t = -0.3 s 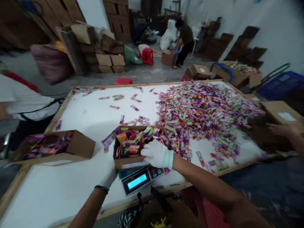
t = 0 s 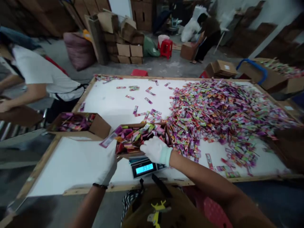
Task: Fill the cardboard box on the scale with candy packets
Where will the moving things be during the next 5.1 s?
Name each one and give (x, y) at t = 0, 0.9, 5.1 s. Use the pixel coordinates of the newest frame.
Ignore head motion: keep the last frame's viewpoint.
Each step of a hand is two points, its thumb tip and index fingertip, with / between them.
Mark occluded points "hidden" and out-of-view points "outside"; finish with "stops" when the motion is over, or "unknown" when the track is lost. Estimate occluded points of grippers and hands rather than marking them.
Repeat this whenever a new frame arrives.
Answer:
left hand: (121, 148)/(122, 145) (115, 141)/(115, 133) (101, 170)/(100, 164)
right hand: (144, 156)/(142, 153) (139, 142)/(130, 134) (186, 143)/(189, 141)

